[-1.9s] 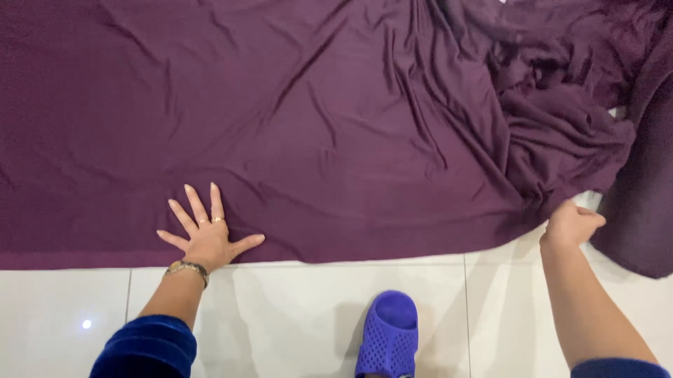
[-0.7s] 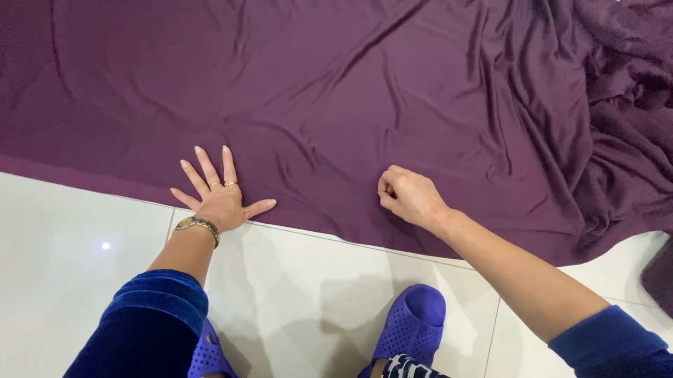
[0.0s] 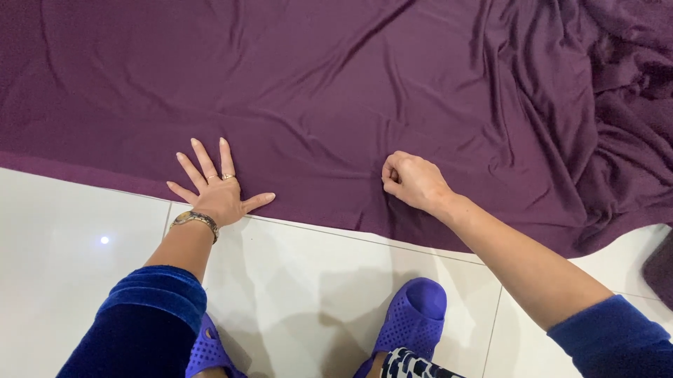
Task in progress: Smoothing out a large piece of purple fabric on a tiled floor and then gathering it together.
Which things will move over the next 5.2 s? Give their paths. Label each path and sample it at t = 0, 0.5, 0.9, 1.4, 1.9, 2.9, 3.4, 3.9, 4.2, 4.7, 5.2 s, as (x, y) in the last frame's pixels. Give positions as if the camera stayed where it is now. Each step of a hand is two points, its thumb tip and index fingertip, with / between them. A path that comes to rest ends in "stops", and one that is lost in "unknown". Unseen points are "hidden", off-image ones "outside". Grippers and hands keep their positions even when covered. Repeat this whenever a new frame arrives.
large purple fabric: (342, 113) (372, 117) (387, 121) (393, 125) (394, 127) (398, 121) (397, 124) (399, 124) (400, 126) (401, 123) (407, 123)
left hand: (276, 196)/(223, 141) (299, 196)/(269, 144) (330, 209)/(307, 156) (333, 211)/(308, 155) (334, 211)/(309, 156) (332, 211)/(308, 157) (332, 211)/(308, 156) (333, 211)/(309, 156) (334, 210)/(310, 155) (332, 211)/(309, 156) (338, 210)/(308, 154)
right hand: (386, 183)/(390, 180) (458, 223)/(460, 221) (456, 215)/(460, 212) (462, 207)/(466, 204) (461, 200)/(464, 196) (508, 191)/(514, 190) (502, 179)/(510, 175) (507, 176)/(515, 164) (491, 247)/(497, 234) (520, 223)/(520, 214) (559, 192)/(555, 188)

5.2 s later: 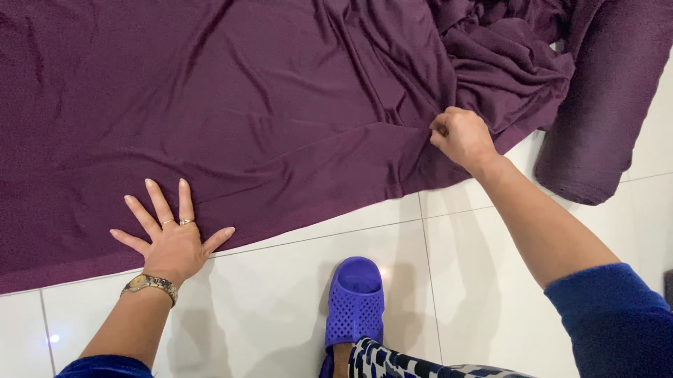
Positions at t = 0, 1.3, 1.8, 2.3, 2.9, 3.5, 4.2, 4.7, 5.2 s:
large purple fabric: (273, 116) (273, 120) (270, 122) (270, 122) (270, 124) (258, 124) (232, 114) (234, 113) (228, 119)
left hand: (234, 227)/(180, 181) (235, 225)/(181, 181) (235, 226)/(181, 181) (235, 226)/(180, 182) (235, 227)/(181, 182) (232, 234)/(182, 182) (281, 276)/(283, 234) (107, 267)/(143, 243) (243, 216)/(254, 212)
right hand: (437, 134)/(434, 131) (433, 179)/(428, 174) (434, 205)/(429, 190) (413, 142)/(413, 142) (421, 129)/(420, 124) (405, 204)/(402, 194) (418, 213)/(414, 203) (462, 179)/(458, 174) (304, 197)/(293, 195)

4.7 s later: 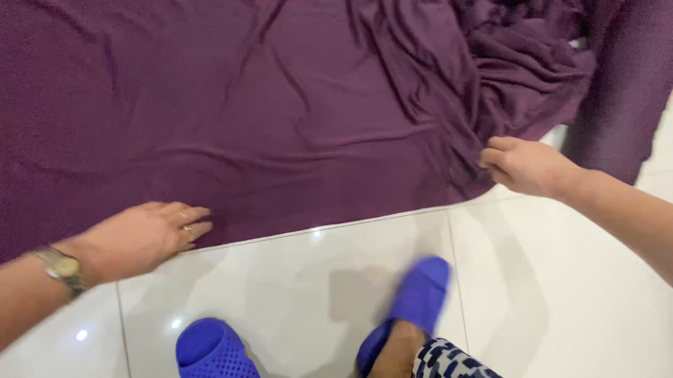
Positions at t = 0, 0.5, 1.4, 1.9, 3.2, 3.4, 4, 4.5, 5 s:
large purple fabric: (289, 116) (282, 121) (293, 130) (299, 131) (223, 132) (234, 133) (261, 137) (268, 136) (297, 138)
left hand: (185, 246)/(212, 227) (294, 205)/(302, 203) (291, 234)/(285, 229) (295, 238)/(291, 232) (175, 264)/(181, 243) (210, 273)/(220, 245) (229, 270)/(240, 230) (231, 270)/(242, 233) (293, 211)/(317, 198)
right hand: (490, 172)/(486, 168) (347, 189)/(336, 187) (357, 223)/(361, 223) (359, 227)/(364, 226) (311, 233)/(305, 211) (349, 239)/(340, 205) (395, 240)/(390, 198) (395, 240)/(389, 198) (427, 232)/(418, 187)

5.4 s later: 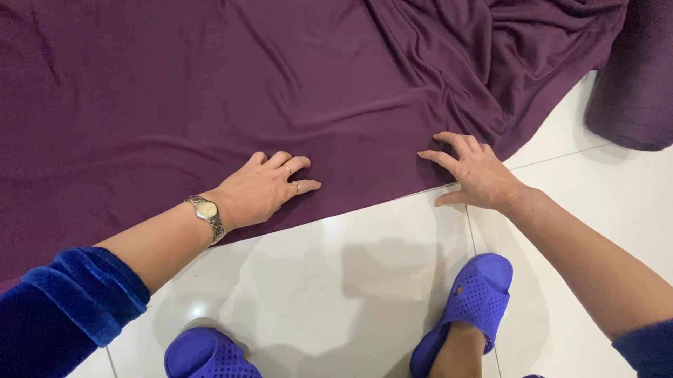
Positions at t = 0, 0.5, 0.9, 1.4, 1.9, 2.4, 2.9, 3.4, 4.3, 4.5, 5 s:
large purple fabric: (284, 109) (291, 98) (292, 82) (290, 86) (292, 84) (290, 84) (222, 66) (40, 61) (32, 52) (53, 56) (75, 52)
left hand: (278, 199)/(310, 185) (280, 197)/(309, 182) (270, 213)/(300, 198) (270, 213)/(300, 198) (270, 211)/(302, 194) (270, 212)/(301, 196) (241, 258)/(270, 228) (173, 239)/(168, 215) (139, 241)/(75, 212) (207, 224)/(121, 230) (241, 223)/(136, 231)
right hand: (440, 204)/(425, 155) (472, 147)/(480, 121) (534, 91)/(545, 113) (523, 110)/(532, 113) (461, 171)/(469, 141) (467, 192)/(470, 153) (420, 145)/(423, 135) (280, 74)/(290, 65) (300, 85)/(306, 78) (258, 72)/(268, 73) (181, 129)/(191, 124)

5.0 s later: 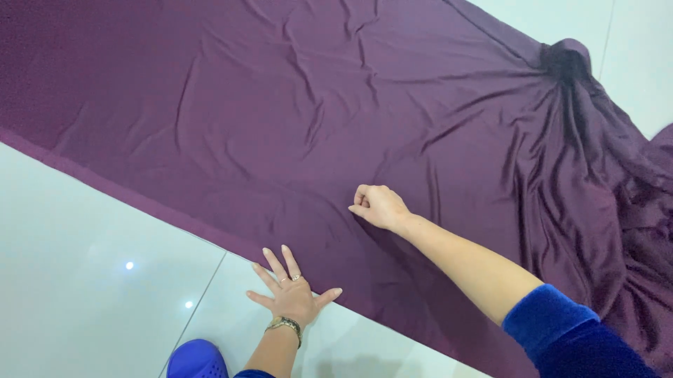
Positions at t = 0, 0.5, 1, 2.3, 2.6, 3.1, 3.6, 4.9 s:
large purple fabric: (336, 142) (338, 141) (336, 140) (337, 150) (346, 152) (366, 155) (361, 158) (308, 116)
left hand: (342, 290)/(281, 248) (348, 286)/(289, 240) (348, 288)/(290, 238) (347, 289)/(293, 239) (349, 289)/(290, 239) (378, 294)/(341, 232) (380, 295)/(341, 230) (327, 253)/(295, 210)
right hand: (352, 208)/(360, 209) (357, 205)/(359, 205) (368, 205)/(366, 208) (336, 244)/(321, 240) (412, 169)/(403, 166) (432, 188)/(445, 190) (454, 185)/(452, 186) (401, 147)/(395, 142)

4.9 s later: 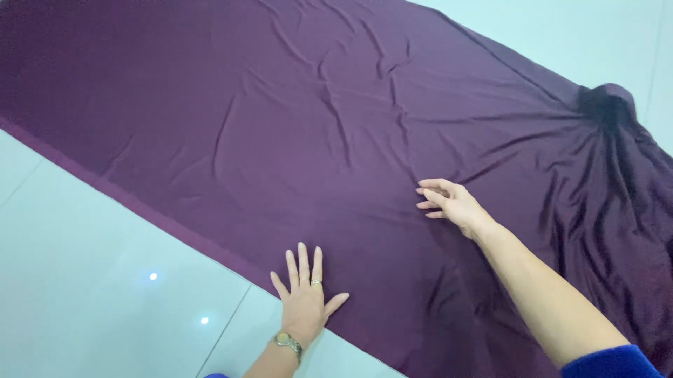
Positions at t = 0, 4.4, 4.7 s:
large purple fabric: (336, 158) (507, 186) (507, 186)
left hand: (348, 295)/(319, 251) outside outside
right hand: (428, 192)/(422, 185) outside outside

